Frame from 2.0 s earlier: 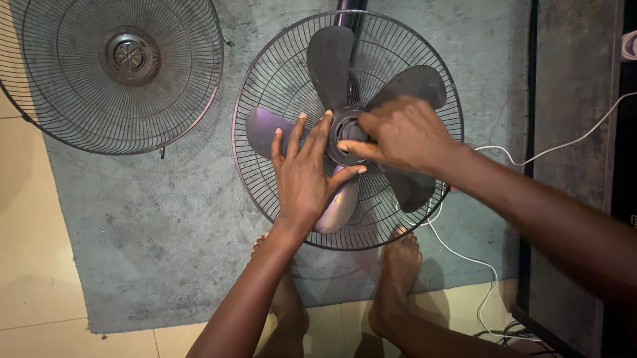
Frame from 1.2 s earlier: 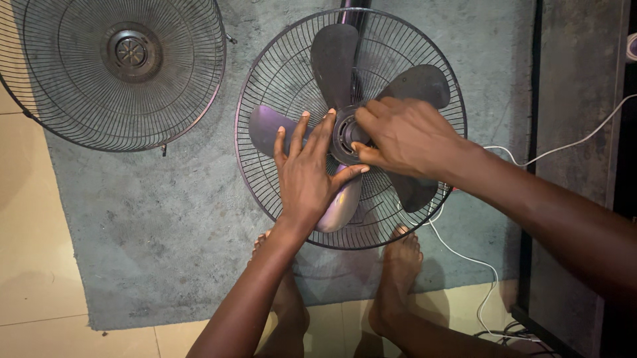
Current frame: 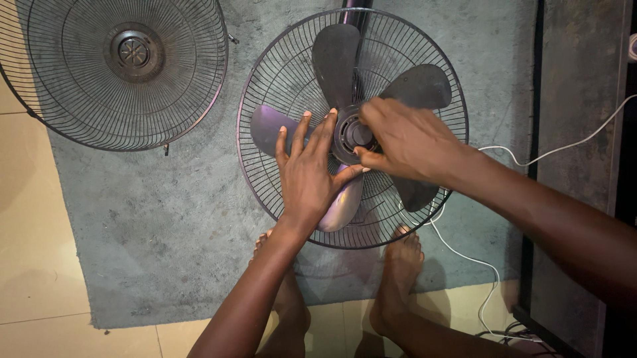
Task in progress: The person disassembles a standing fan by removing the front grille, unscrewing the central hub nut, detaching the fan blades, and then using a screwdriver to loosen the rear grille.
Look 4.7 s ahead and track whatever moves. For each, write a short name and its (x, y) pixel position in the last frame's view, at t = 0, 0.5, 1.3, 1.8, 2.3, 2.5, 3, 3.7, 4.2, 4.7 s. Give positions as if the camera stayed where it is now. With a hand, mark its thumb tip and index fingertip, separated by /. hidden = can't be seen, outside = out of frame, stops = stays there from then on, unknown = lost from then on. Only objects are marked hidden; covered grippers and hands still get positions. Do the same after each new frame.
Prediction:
right hand: (356, 154)/(377, 125) (362, 159)/(358, 119) (364, 161)/(355, 121) (357, 160)/(352, 121) (359, 161)/(349, 122) (360, 159)/(354, 120) (351, 159)/(358, 116) (350, 165)/(361, 115) (360, 168)/(355, 118) (356, 163)/(356, 118)

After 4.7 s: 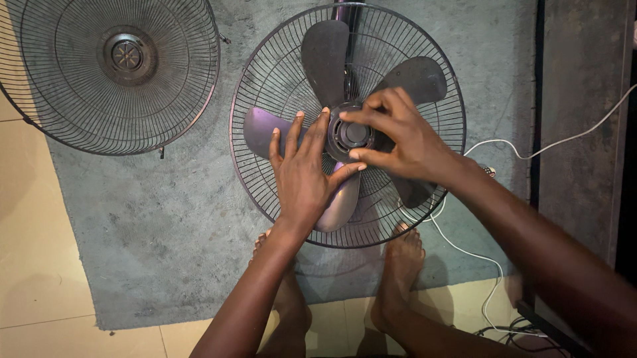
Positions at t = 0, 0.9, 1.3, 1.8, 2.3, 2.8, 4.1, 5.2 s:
left hand: (366, 171)/(323, 110) (366, 172)/(322, 112) (359, 170)/(318, 116) (352, 171)/(316, 124) stops
right hand: (354, 162)/(352, 116) (357, 162)/(351, 118) (357, 164)/(351, 119) (351, 161)/(348, 120) (341, 163)/(353, 114) (354, 155)/(355, 116) stops

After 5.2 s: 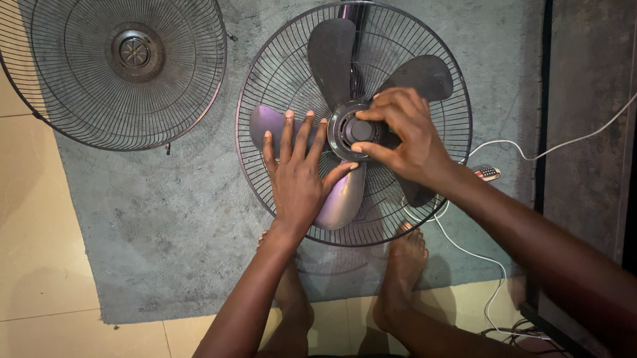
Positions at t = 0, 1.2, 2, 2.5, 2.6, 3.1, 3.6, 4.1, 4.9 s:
black round hub nut: (361, 129) (362, 131) (361, 130) (362, 131) (369, 129) (384, 111) (389, 118) (372, 134) (320, 144)
left hand: (356, 169)/(321, 124) (357, 169)/(322, 124) (356, 168)/(322, 123) (356, 168)/(322, 123) (356, 168)/(322, 123) (356, 167)/(322, 122) (355, 160)/(334, 116) (377, 161)/(360, 115) (309, 153)/(296, 140)
right hand: (356, 154)/(362, 116) (359, 152)/(353, 121) (357, 160)/(360, 110) (358, 150)/(362, 119) (361, 147)/(368, 115) (400, 107)/(384, 101) (411, 112)/(387, 110) (395, 133)/(376, 123) (387, 139)/(374, 131)

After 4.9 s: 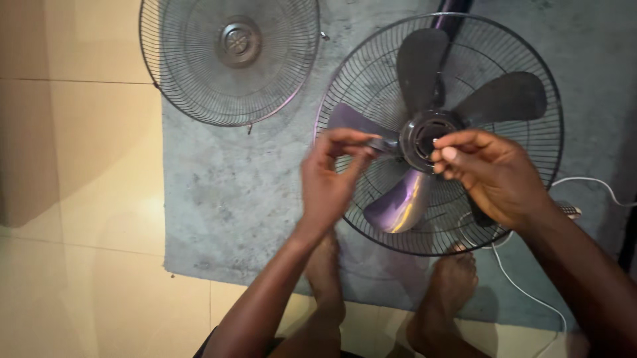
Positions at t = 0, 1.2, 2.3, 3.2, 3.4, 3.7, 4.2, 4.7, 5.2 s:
black round hub nut: (383, 146) (282, 132) stops
round wire front grille: (238, 42) (247, 58) (276, 100) stops
left hand: (371, 152)/(362, 138) (288, 135)/(293, 128) (356, 154)/(356, 135) (412, 106)/(394, 111) (423, 137)/(392, 127) (417, 140)/(393, 125) (421, 146)/(387, 135) (420, 147)/(388, 139) (422, 144)/(394, 137)
right hand: (451, 154)/(439, 144) (460, 154)/(447, 147) (475, 151)/(477, 154) (449, 148)/(452, 169) (441, 148)/(450, 171) (430, 152)/(440, 164) (428, 154)/(433, 164) (426, 157)/(435, 166) (430, 153)/(430, 164)

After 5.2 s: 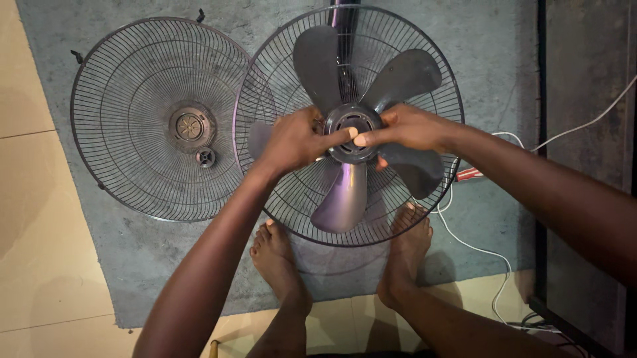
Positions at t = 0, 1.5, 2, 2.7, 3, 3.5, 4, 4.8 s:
left hand: (348, 135)/(324, 133) (375, 133)/(350, 137) (375, 133)/(348, 134) (364, 129)/(325, 122) (273, 124)/(258, 118) (271, 183)/(232, 169) (310, 181)/(314, 177) (342, 145)/(353, 144)
right hand: (358, 142)/(363, 151) (363, 130)/(373, 145) stops

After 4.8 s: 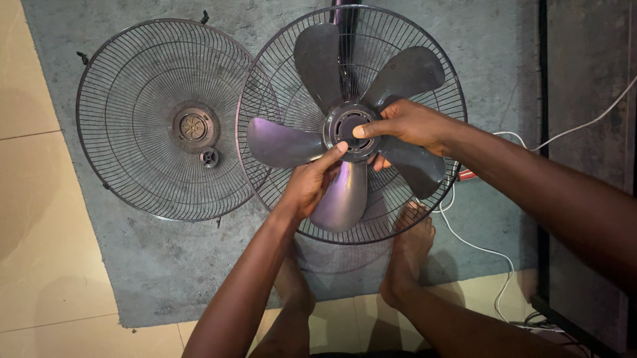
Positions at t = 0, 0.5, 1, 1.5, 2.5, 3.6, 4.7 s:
black five-blade fan propeller: (352, 131) (353, 131) (353, 131) (353, 131) (346, 136) (221, 170) (182, 129)
left hand: (339, 148)/(351, 146) (349, 147)/(361, 151) (348, 147)/(362, 153) (349, 146)/(362, 153) (336, 155)/(341, 153) (247, 207)/(220, 187) (215, 181)/(195, 161)
right hand: (357, 132)/(364, 147) (358, 132)/(364, 148) (360, 131)/(366, 146) (365, 116)/(370, 146) (374, 118)/(359, 148) (372, 154)/(358, 135) (346, 313)/(326, 292)

